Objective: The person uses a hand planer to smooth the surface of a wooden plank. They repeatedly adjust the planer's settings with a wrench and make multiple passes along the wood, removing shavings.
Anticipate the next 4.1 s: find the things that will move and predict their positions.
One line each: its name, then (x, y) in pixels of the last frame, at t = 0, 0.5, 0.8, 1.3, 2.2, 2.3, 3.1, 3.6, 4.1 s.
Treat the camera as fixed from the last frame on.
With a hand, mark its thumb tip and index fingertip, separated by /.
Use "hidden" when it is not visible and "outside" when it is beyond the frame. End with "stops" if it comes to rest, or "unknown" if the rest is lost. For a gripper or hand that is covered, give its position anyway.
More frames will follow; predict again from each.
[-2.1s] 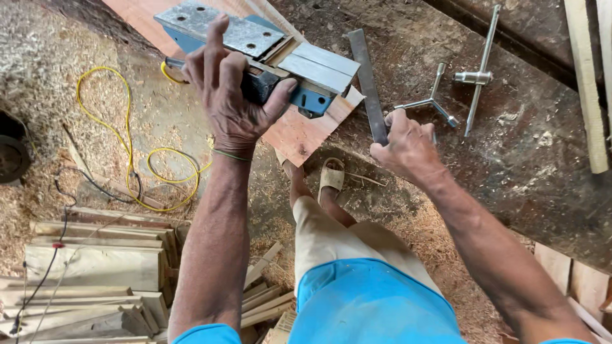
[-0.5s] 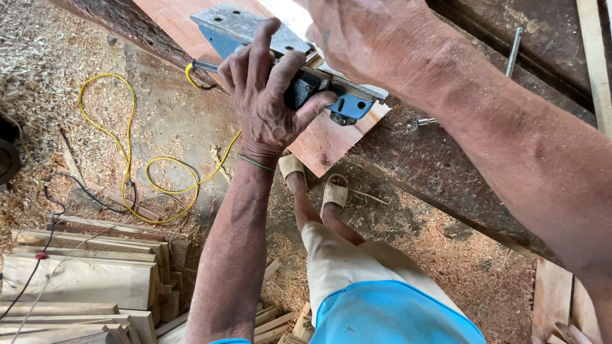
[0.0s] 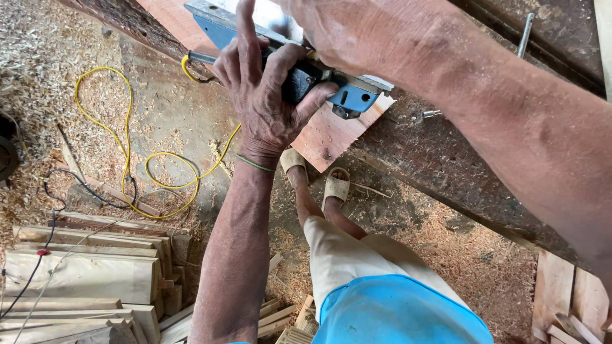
blue electric hand planer: (287, 57) (287, 60) (290, 63) (273, 72) (282, 81) (281, 80) (279, 75) (291, 83) (287, 77)
steel try square: hidden (282, 24) (292, 19) (297, 28) (301, 32) (300, 33) (292, 30) (297, 35) (296, 30)
left hand: (343, 90)/(301, 49) (340, 92)/(299, 51) (340, 94)/(279, 52) (327, 115)/(250, 97) (340, 132)/(357, 129) (337, 132)/(355, 122) (328, 124)/(352, 105) (342, 119)/(372, 111) (337, 119)/(357, 111)

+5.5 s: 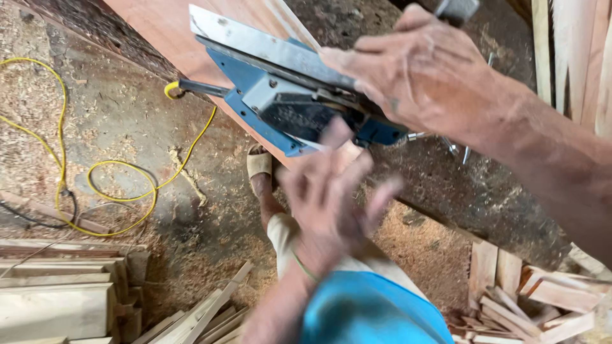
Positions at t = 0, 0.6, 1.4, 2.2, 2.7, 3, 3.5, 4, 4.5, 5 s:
blue electric hand planer: (298, 97) (334, 98) (320, 60) (318, 27) (336, 41) (347, 40) (337, 37) (329, 40) (326, 41) (323, 41)
steel try square: (306, 60) (442, 73) (415, 58) stops
Y-shaped socket wrench: (442, 138) (442, 138) (442, 138) (442, 138) (442, 138) (474, 118) (474, 24) (440, 22) (426, 35) (443, 46)
left hand: (405, 173)/(370, 146) (376, 126)/(342, 103) (385, 113)/(352, 78) (396, 95)/(362, 66) (398, 111)/(370, 76) (401, 116)/(380, 81) (408, 108)/(384, 75) (408, 101)/(377, 80) (409, 99)/(376, 78) (407, 95)/(376, 78)
right hand: (361, 82)/(344, 60) (467, 117)/(462, 81) (400, 65)/(397, 25) (376, 32)/(378, 25) (490, 67)/(489, 59) (464, 124)/(462, 121) (493, 56)/(466, 45) (459, 40)/(437, 34) (444, 18)/(421, 11) (467, 9)/(424, 13)

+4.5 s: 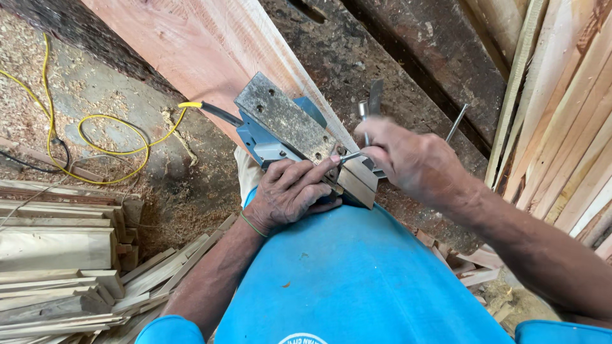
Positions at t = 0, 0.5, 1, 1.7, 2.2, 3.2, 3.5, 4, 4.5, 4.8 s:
blue electric hand planer: (301, 143) (300, 141) (296, 139) (302, 142) (319, 161) (325, 183) (323, 181) (319, 178) (325, 189) (336, 185)
steel try square: (374, 113) (374, 113) (374, 113) (374, 113) (370, 134) (372, 144) (319, 100) (293, 89) (351, 115) (382, 154)
Y-shaped socket wrench: (368, 151) (380, 153) (372, 156) (404, 157) stops
left hand: (340, 200)/(323, 189) (340, 198)/(323, 189) (338, 193)/(321, 183) (343, 185)/(310, 178) (344, 187)/(311, 181) (341, 197)/(319, 185) (342, 195)/(329, 178) (342, 193)/(328, 177) (344, 200)/(326, 184) (355, 205)/(334, 192)
right hand: (378, 153)/(371, 134) (398, 142)/(372, 136) (366, 144)/(369, 176) (397, 167)/(395, 150) (344, 178)/(364, 164) (432, 177)/(435, 170) (390, 148)/(392, 142) (377, 134)/(377, 128) (401, 160)/(399, 153) (386, 181)/(386, 174)

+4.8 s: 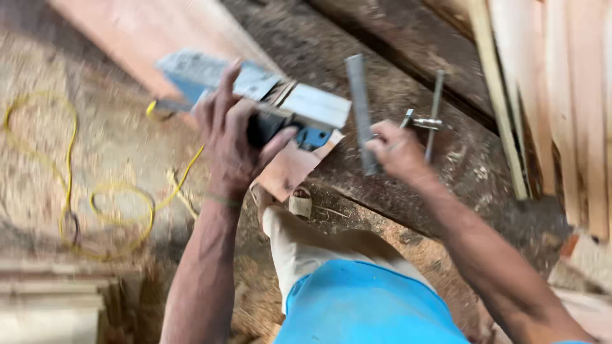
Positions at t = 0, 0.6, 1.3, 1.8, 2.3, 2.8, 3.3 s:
blue electric hand planer: (256, 97) (235, 48) (226, 47) (223, 40) (228, 44) (217, 46) (215, 43)
steel try square: (361, 119) (345, 52) (345, 52) (345, 52) (345, 52) hidden hidden
Y-shaped socket wrench: (404, 124) (420, 57) (329, 53) (279, 32) (280, 25) (302, 23) (295, 23)
left hand: (299, 127)/(255, 104) (294, 86)/(255, 76) (286, 65)/(245, 56) (284, 62)/(241, 48) (282, 67)/(243, 52) (277, 65)/(235, 53) (276, 67)/(235, 55)
right hand: (372, 138)/(371, 132) (402, 52)/(400, 49) (308, 20)/(295, 10) (298, 11)/(295, 7) (266, 9)/(274, 23) (277, 3)/(288, 24) (274, 15)/(286, 36)

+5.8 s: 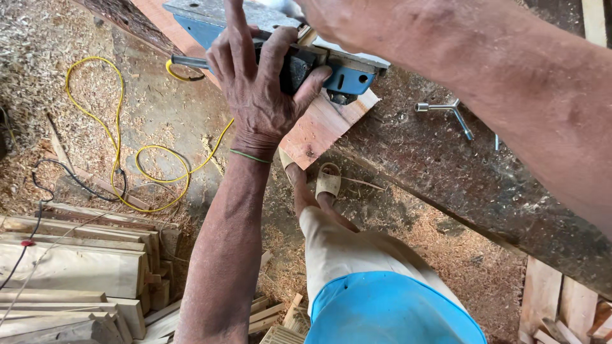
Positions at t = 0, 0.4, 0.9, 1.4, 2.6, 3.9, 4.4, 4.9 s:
blue electric hand planer: (282, 46) (283, 41) (286, 40) (287, 43) outside outside outside outside
Y-shaped socket wrench: (453, 107) (453, 107) (453, 107) (453, 107) outside outside outside outside
left hand: (332, 70)/(292, 34) (335, 65)/(293, 30) (338, 62)/(294, 27) (331, 64)/(293, 29) (357, 24)/outside outside outside outside
right hand: (361, 26)/(365, 18) (342, 35)/(346, 31) (340, 36)/(343, 37) unknown

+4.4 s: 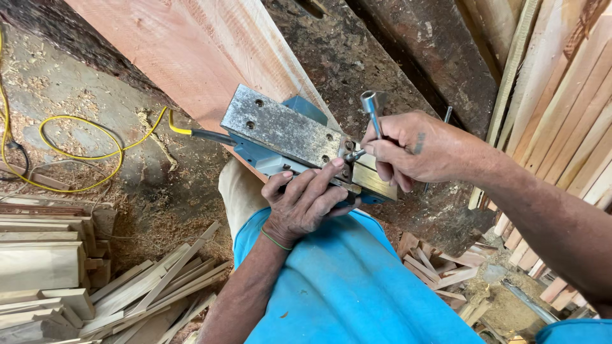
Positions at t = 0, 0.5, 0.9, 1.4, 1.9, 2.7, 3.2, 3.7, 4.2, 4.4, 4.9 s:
blue electric hand planer: (306, 146) (304, 146) (305, 144) (302, 145) (301, 145) (347, 198) (341, 208) (338, 207) (340, 204) (341, 201) (339, 199)
steel try square: (373, 128) (373, 128) (373, 128) (373, 128) (373, 128) (373, 158) (384, 182) (361, 160) (311, 128) stops
Y-shaped socket wrench: (380, 141) (378, 137) (390, 138) (379, 153) (419, 134) (423, 255) stops
left hand: (360, 197)/(337, 190) (358, 196)/(336, 191) (357, 197)/(336, 191) (354, 196)/(336, 188) (354, 197)/(332, 189) (366, 211)/(341, 209) (355, 213)/(340, 215) (358, 214)/(345, 205) (363, 207)/(352, 204) (363, 206)/(353, 200) (363, 205)/(353, 198)
right hand: (373, 147)/(377, 160) (369, 148)/(367, 160) (380, 147)/(363, 151) (368, 161)/(360, 168) (408, 152)/(387, 152) (343, 199)/(362, 182) (371, 213)/(374, 196) (389, 184)/(400, 172) (351, 163)/(356, 150) (352, 160)/(355, 148) (348, 156)/(348, 144)

